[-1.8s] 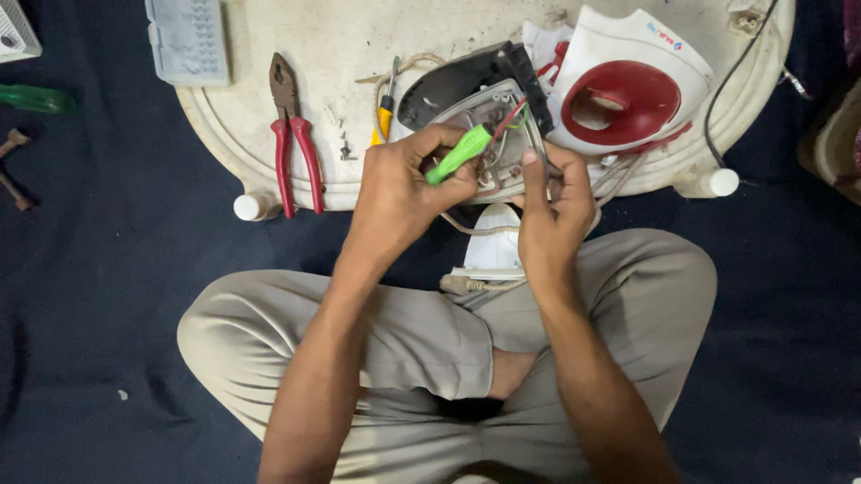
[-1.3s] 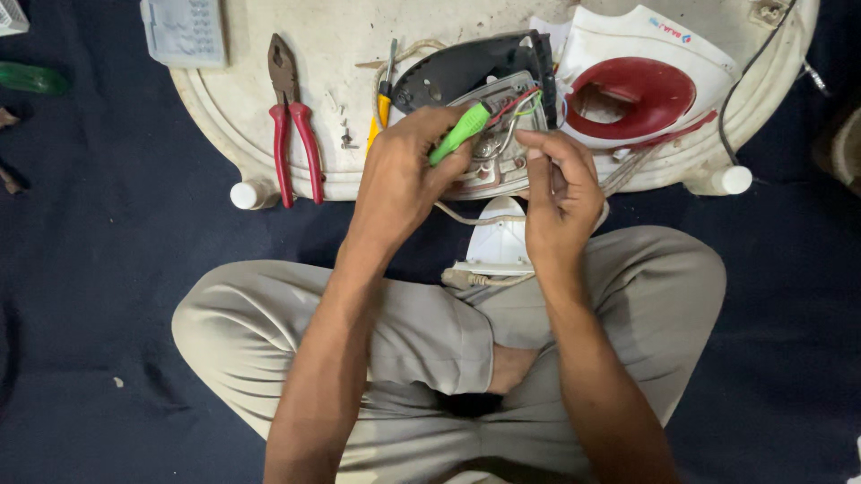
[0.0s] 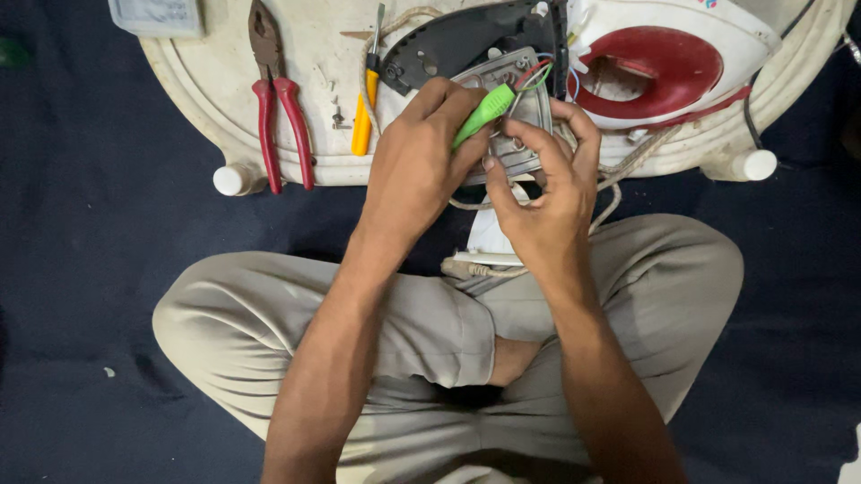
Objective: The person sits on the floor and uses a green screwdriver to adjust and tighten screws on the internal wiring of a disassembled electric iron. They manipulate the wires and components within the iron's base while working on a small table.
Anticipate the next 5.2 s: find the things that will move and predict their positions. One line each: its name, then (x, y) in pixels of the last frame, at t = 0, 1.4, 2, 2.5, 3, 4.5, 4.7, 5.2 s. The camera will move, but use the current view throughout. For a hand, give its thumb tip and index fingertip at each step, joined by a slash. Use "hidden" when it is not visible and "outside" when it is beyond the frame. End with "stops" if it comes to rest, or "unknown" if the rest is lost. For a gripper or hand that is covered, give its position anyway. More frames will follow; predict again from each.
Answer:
left hand: (487, 135)/(487, 94) (486, 142)/(487, 107) (497, 124)/(483, 98) (494, 121)/(484, 98) (498, 109)/(474, 83) (494, 133)/(487, 103) (498, 127)/(482, 108) (499, 124)/(483, 100)

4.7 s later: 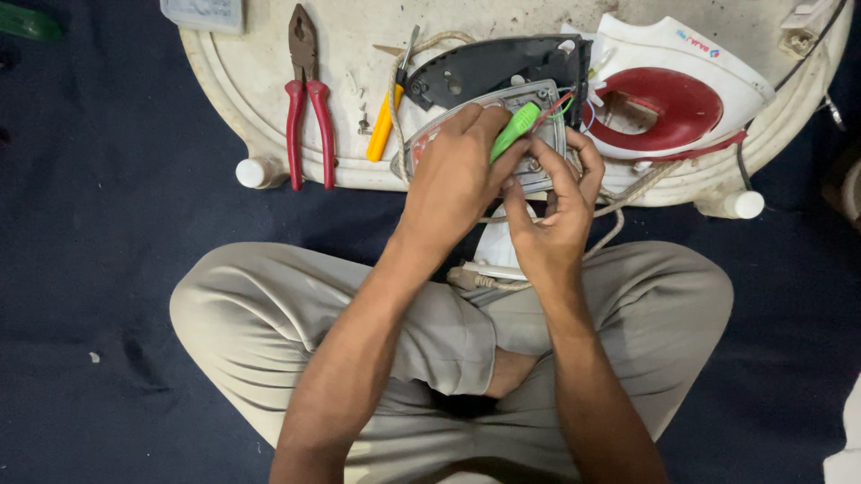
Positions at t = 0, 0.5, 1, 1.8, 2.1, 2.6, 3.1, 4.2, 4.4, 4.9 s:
light green screwdriver: (511, 132) (509, 131) (474, 85) (473, 79) (475, 80) (482, 89) (476, 89) (491, 106) (491, 109) (496, 124)
left hand: (522, 146)/(509, 128) (523, 144)/(510, 121) (497, 90)/(500, 62) (500, 97)/(484, 50) (502, 99)/(486, 54) (511, 106)/(493, 52) (501, 105)/(482, 69) (516, 121)/(487, 84) (515, 124)/(486, 86) (520, 132)/(485, 88)

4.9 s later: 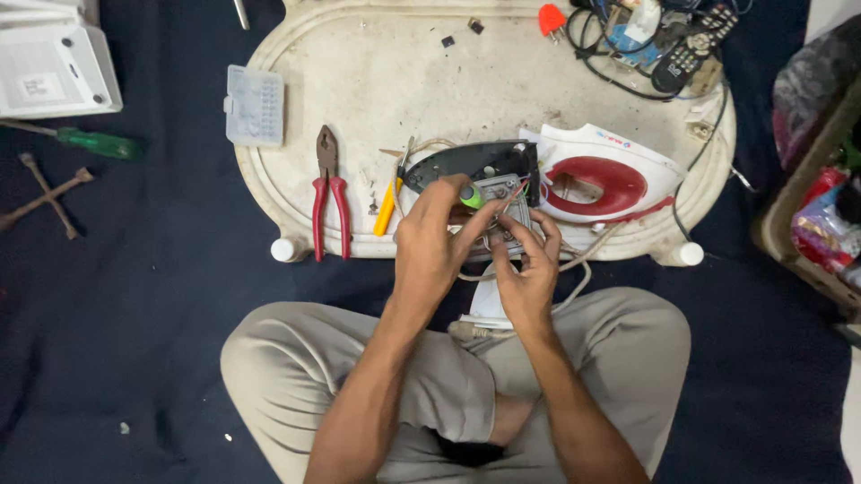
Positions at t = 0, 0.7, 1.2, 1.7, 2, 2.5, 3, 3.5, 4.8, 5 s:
light green screwdriver: (475, 200) (483, 228) (478, 230) (477, 231) stops
metal iron soleplate with wiring: (482, 212) (467, 221) (472, 217) (466, 215) stops
left hand: (493, 206)/(464, 178) (497, 239)/(489, 195) (491, 238)/(476, 215) (490, 242)/(473, 217) (490, 240)/(472, 216) (493, 244)/(474, 221) (488, 242)/(471, 222) (489, 243)/(475, 223) (495, 248)/(487, 226) (489, 244)/(478, 221)
right hand: (495, 243)/(503, 219) (495, 243)/(503, 228) (494, 242)/(496, 222) (510, 228)/(494, 219) (506, 226)/(495, 221) stops

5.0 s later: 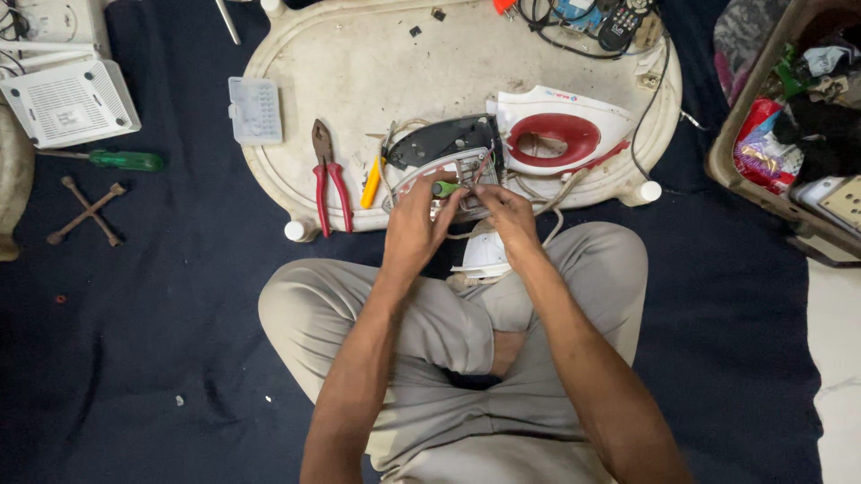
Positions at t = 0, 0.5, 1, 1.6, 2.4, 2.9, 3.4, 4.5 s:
light green screwdriver: (449, 190) (452, 187) (451, 185) (453, 189) (452, 180) (455, 178) (454, 174) (457, 170)
left hand: (461, 195)/(448, 176) (463, 194)/(450, 175) (463, 191)/(450, 173) (466, 194)/(447, 175) (464, 187)/(446, 163) (467, 187)/(451, 160) (467, 184)/(451, 153) (470, 183)/(454, 148)

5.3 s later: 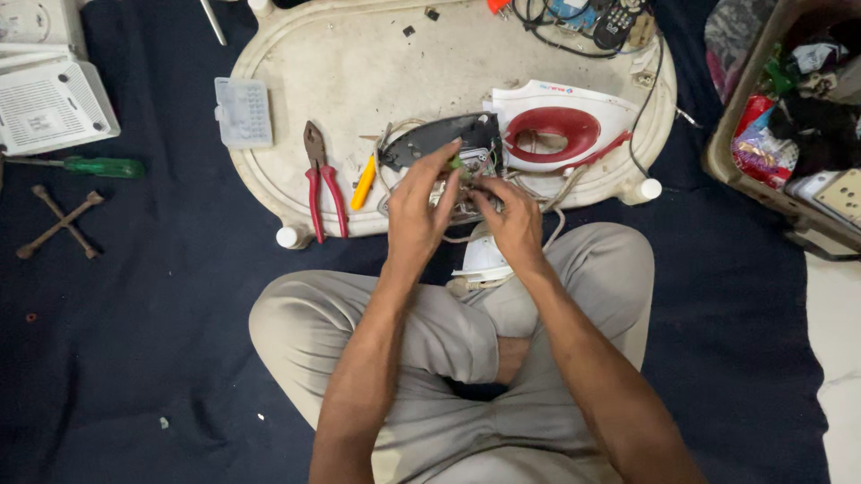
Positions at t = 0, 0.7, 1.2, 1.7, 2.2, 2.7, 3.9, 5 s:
light green screwdriver: (459, 167) (471, 166) (470, 166) (470, 167) (469, 170) (476, 175) (475, 173) (482, 169)
left hand: (458, 174)/(453, 144) (471, 179)/(464, 154) (472, 176)/(464, 152) (476, 177)/(463, 156) (477, 178)/(465, 157) (485, 181)/(482, 160) (487, 178)/(483, 156) (487, 177)/(486, 153)

